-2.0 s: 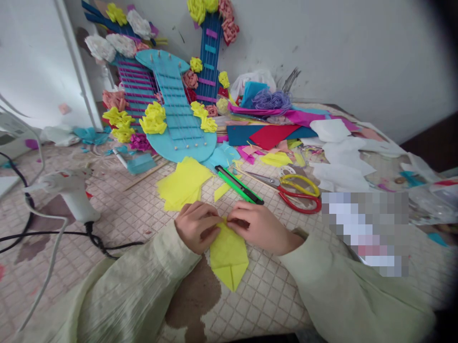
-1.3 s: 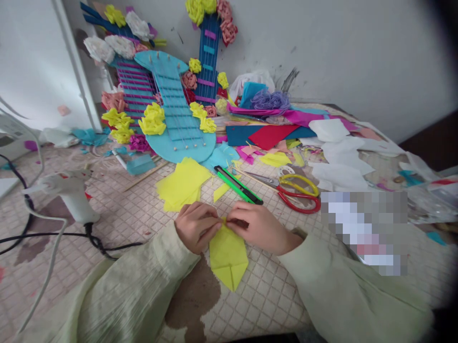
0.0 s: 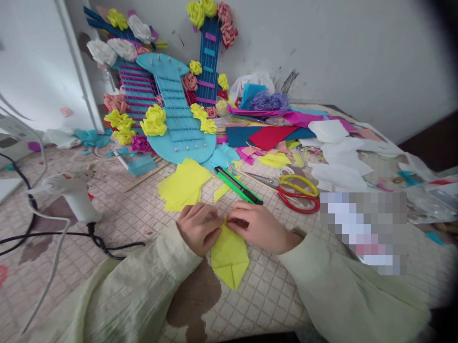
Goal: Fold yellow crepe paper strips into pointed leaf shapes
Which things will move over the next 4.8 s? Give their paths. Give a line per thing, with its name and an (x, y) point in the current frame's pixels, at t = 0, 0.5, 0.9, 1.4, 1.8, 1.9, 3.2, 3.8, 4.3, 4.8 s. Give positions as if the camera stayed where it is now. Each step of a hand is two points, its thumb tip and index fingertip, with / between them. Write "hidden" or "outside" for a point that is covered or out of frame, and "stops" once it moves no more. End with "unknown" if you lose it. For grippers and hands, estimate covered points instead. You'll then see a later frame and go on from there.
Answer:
left hand: (219, 226)/(224, 222) (219, 226)/(223, 223) (219, 228)/(223, 224) (218, 222)/(221, 222) (220, 219)/(219, 219) (220, 217)/(220, 216) (219, 226)/(220, 222) (211, 235)/(221, 223) (212, 240)/(217, 220) (196, 257)/(201, 236)
right hand: (230, 223)/(230, 226) (228, 223)/(229, 226) (226, 224)/(229, 226) (226, 223)/(231, 226) (225, 224)/(231, 227) (226, 224)/(230, 226) (226, 226)/(228, 225) (226, 225)/(228, 225) (227, 226)/(223, 220) (233, 235)/(229, 230)

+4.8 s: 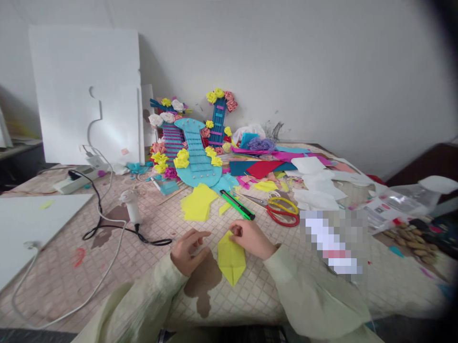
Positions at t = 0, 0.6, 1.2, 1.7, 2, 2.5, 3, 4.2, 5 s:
yellow folded crepe paper piece: (231, 257) (224, 231) (221, 224) (217, 228) (220, 226) stops
left hand: (207, 247)/(211, 235) (222, 226)/(224, 226) (219, 219)/(219, 218) (207, 227)/(211, 218) (210, 222)/(213, 213) (218, 244)/(216, 233) (214, 238)/(212, 239) (213, 238)/(209, 240) (213, 236)/(209, 240)
right hand: (232, 238)/(230, 234) (236, 219)/(238, 220) (238, 228)/(231, 229) (237, 229)/(230, 229) (238, 229)/(231, 227) (239, 233)/(235, 233) (236, 236)/(233, 235) (234, 231)/(237, 236) (234, 231)/(237, 235)

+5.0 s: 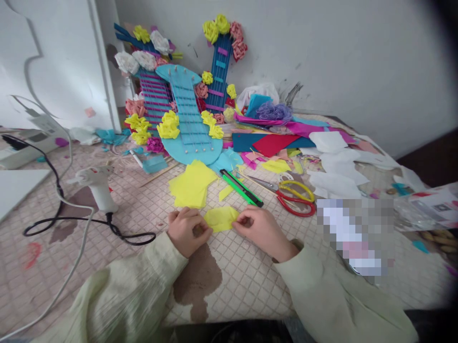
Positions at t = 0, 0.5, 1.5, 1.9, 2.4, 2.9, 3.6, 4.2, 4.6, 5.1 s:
yellow folded crepe paper piece: (220, 219) (220, 219) (220, 219) (219, 219) (219, 220) (222, 220) (224, 226) (234, 208) (238, 199) (229, 211)
left hand: (210, 229)/(204, 233) (210, 228)/(205, 233) (207, 229)/(199, 230) (207, 230)/(198, 230) (207, 230)/(198, 231) (207, 230)/(197, 231) (207, 227)/(209, 201) (230, 221)/(229, 214) (235, 215)/(231, 217) (216, 212)/(222, 211)
right hand: (236, 222)/(240, 228) (236, 222)/(240, 228) (237, 223)/(240, 226) (234, 227)/(229, 231) (233, 233)/(221, 236) (248, 226)/(239, 232) (250, 215)/(242, 201) (236, 196)/(238, 205) (248, 192)/(244, 194) (251, 217)/(243, 202)

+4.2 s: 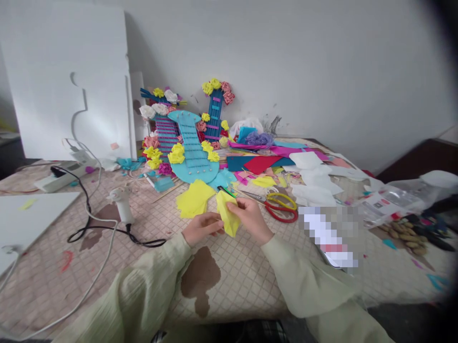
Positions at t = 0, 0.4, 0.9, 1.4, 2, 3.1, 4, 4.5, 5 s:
yellow folded crepe paper piece: (228, 213) (231, 208) (225, 219) (224, 226) stops
left hand: (224, 223)/(225, 220) (229, 220)/(227, 224) (215, 219)/(220, 219) (211, 228)/(213, 223) (213, 235)/(214, 231) (213, 230)/(211, 232) (214, 228)/(209, 232) (213, 228)/(209, 231) (211, 228)/(209, 226)
right hand: (229, 204)/(231, 211) (238, 201)/(236, 203) (243, 222)/(236, 211) (240, 231)/(235, 228) (240, 232)/(234, 230) (238, 230)/(239, 233) stops

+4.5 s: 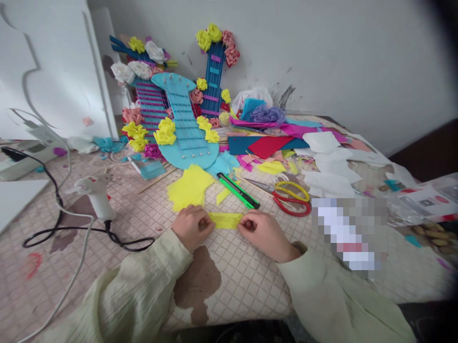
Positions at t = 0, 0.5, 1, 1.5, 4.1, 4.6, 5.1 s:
left hand: (211, 223)/(207, 227) (209, 224)/(206, 221) (208, 225)/(206, 223) (207, 225)/(218, 219) stops
right hand: (241, 225)/(244, 231) (241, 226)/(244, 229) (231, 233)/(219, 231) (247, 230)/(238, 234) unknown

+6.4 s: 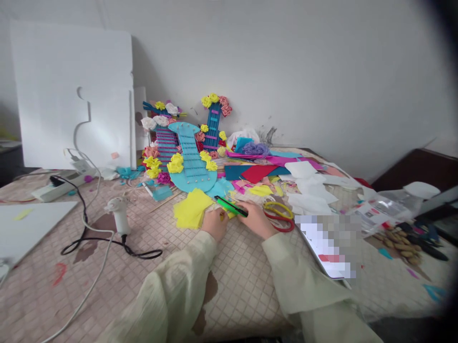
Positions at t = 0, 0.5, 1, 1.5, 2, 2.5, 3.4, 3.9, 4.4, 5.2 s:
yellow folded crepe paper piece: (230, 216) (230, 216) (230, 216) (230, 216) (230, 216) (230, 216) (224, 217) (223, 217) (222, 219) (227, 215)
yellow folded crepe paper strip: (224, 212) (224, 212) (224, 212) (222, 211) (223, 203) (217, 197) (225, 212) (227, 208) (225, 207) (228, 212)
green and black utility knife: (231, 207) (231, 208) (232, 207) (233, 207) (245, 197) (254, 200) stops
left hand: (226, 216)/(227, 219) (212, 214)/(214, 215) (217, 215)/(218, 217) (220, 214)/(218, 212) (218, 208)/(220, 205) (216, 207)/(216, 199) (220, 217)/(221, 221) (221, 213)/(224, 217) (222, 212)/(221, 214) (229, 218)/(229, 216)
right hand: (240, 215)/(235, 205) (241, 216)/(236, 206) (240, 216)/(235, 207) (242, 213)/(237, 203) (254, 206)/(251, 195) (250, 212)/(245, 200) (236, 216)/(228, 215) (240, 214)/(231, 211) (236, 217)/(229, 214) (235, 216)/(232, 208)

